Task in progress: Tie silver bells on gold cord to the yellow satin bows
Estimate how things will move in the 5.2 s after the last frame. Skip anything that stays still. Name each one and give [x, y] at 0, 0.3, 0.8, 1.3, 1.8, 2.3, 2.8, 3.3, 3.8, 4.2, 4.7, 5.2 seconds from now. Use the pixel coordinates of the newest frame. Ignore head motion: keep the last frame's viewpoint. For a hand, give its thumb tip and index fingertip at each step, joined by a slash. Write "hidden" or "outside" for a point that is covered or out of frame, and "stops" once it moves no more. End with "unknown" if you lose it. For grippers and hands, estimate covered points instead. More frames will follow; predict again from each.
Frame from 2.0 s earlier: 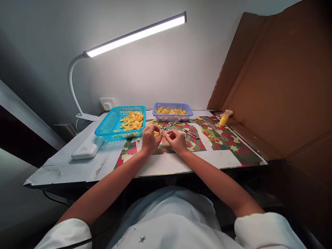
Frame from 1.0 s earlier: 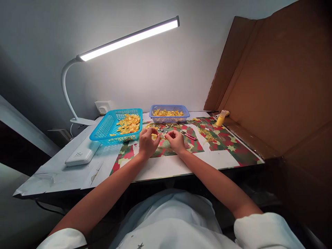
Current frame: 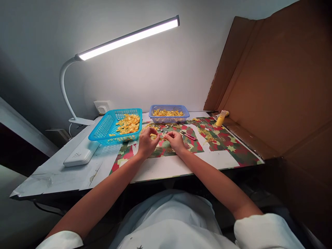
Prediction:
yellow satin bow with gold cord: [154, 137] [155, 138] [160, 143] [159, 144] [159, 143] [159, 144] [158, 144] [161, 146] [158, 146] [159, 147] [155, 145] [160, 143]
left hand: [158, 134]/[156, 135] [159, 136]/[157, 136] [158, 138]/[159, 137] [163, 138]/[161, 142] [161, 137]/[160, 141] [158, 139]/[157, 143] [158, 139]/[157, 143] [158, 141]/[157, 143] [159, 140]/[157, 143] [161, 140]/[158, 144] [161, 138]/[159, 141] [162, 136]/[161, 140]
right hand: [165, 134]/[166, 137] [165, 134]/[166, 136] [164, 136]/[166, 137] [164, 136]/[165, 138] [163, 136]/[165, 138] [164, 136]/[165, 138] [162, 136]/[162, 136] [164, 138]/[161, 136] [163, 138]/[164, 140] [163, 141]/[165, 143] [162, 139]/[164, 140] [162, 134]/[165, 136]

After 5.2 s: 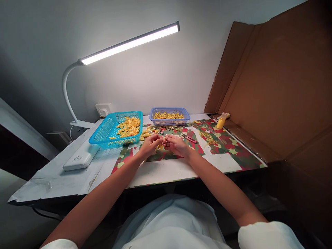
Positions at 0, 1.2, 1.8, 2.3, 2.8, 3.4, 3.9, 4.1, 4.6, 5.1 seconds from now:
left hand: [163, 139]/[161, 143] [163, 138]/[162, 144] [165, 141]/[161, 146] [164, 140]/[163, 140] [164, 140]/[163, 142] [164, 140]/[163, 143] [164, 137]/[162, 141] [163, 136]/[161, 139] [160, 131]/[158, 135] [161, 133]/[159, 135]
right hand: [163, 137]/[166, 139] [165, 138]/[166, 140] [165, 139]/[166, 140] [163, 139]/[166, 141] [164, 138]/[165, 140] [164, 138]/[166, 140] [165, 137]/[166, 139] [165, 136]/[166, 138] [167, 132]/[171, 139] [158, 137]/[158, 138]

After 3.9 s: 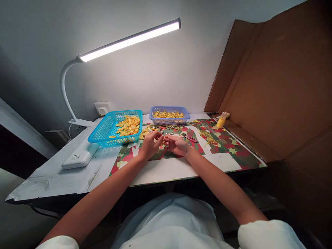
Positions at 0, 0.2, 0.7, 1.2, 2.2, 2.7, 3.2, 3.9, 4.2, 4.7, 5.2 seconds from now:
left hand: [164, 136]/[162, 140] [163, 135]/[161, 138] [160, 130]/[158, 134] [162, 132]/[159, 134] [161, 134]/[162, 132] [166, 140]/[165, 139] [164, 140]/[164, 141] [165, 139]/[162, 143] [163, 140]/[161, 143] [161, 141]/[159, 147] [159, 142]/[156, 148]
right hand: [164, 136]/[166, 138] [165, 135]/[166, 137] [167, 131]/[171, 138] [158, 136]/[158, 137] [163, 138]/[163, 141] [162, 137]/[163, 138] [162, 142]/[166, 142] [162, 141]/[166, 142] [163, 141]/[166, 140] [162, 141]/[162, 141] [163, 140]/[163, 140]

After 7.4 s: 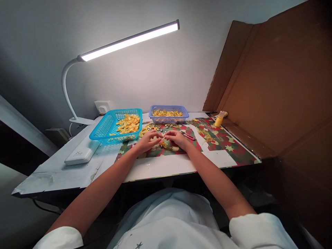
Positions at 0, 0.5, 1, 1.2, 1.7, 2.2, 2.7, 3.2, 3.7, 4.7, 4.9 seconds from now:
left hand: [162, 138]/[163, 140] [165, 138]/[164, 140] [164, 140]/[164, 142] [166, 139]/[167, 139] [165, 138]/[167, 142] [171, 139]/[171, 135] [169, 142]/[169, 140] [170, 143]/[168, 143] [169, 141]/[169, 140] [171, 142]/[168, 143] [171, 142]/[168, 143]
right hand: [164, 138]/[165, 138] [166, 137]/[166, 138] [170, 132]/[170, 134] [170, 132]/[170, 134] [171, 132]/[171, 133] [173, 131]/[172, 133] [174, 130]/[174, 132] [175, 129]/[174, 131] stops

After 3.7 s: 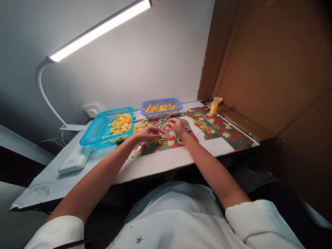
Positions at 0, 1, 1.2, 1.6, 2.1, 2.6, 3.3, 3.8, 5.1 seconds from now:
left hand: [163, 137]/[164, 135] [164, 137]/[162, 138] [164, 137]/[162, 138] [164, 138]/[162, 138] [162, 138]/[161, 137] [164, 138]/[162, 139] [164, 136]/[163, 137] [157, 140]/[154, 139] [157, 141]/[157, 141]

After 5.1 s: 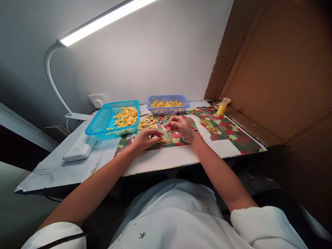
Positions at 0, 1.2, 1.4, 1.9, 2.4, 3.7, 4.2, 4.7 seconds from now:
yellow satin bow with gold cord: [162, 140] [163, 142] [163, 141] [170, 138] [167, 132] [167, 138] stops
left hand: [163, 138]/[163, 137] [163, 140]/[161, 138] [163, 139]/[162, 137] [169, 135]/[167, 134] [168, 133]/[164, 136] [167, 136]/[164, 144] stops
right hand: [169, 122]/[171, 123] [173, 115]/[176, 116] [173, 115]/[176, 116] [173, 116]/[174, 117] [184, 129]/[184, 129] [168, 137]/[167, 136] [170, 137]/[171, 140] [169, 139]/[171, 139]

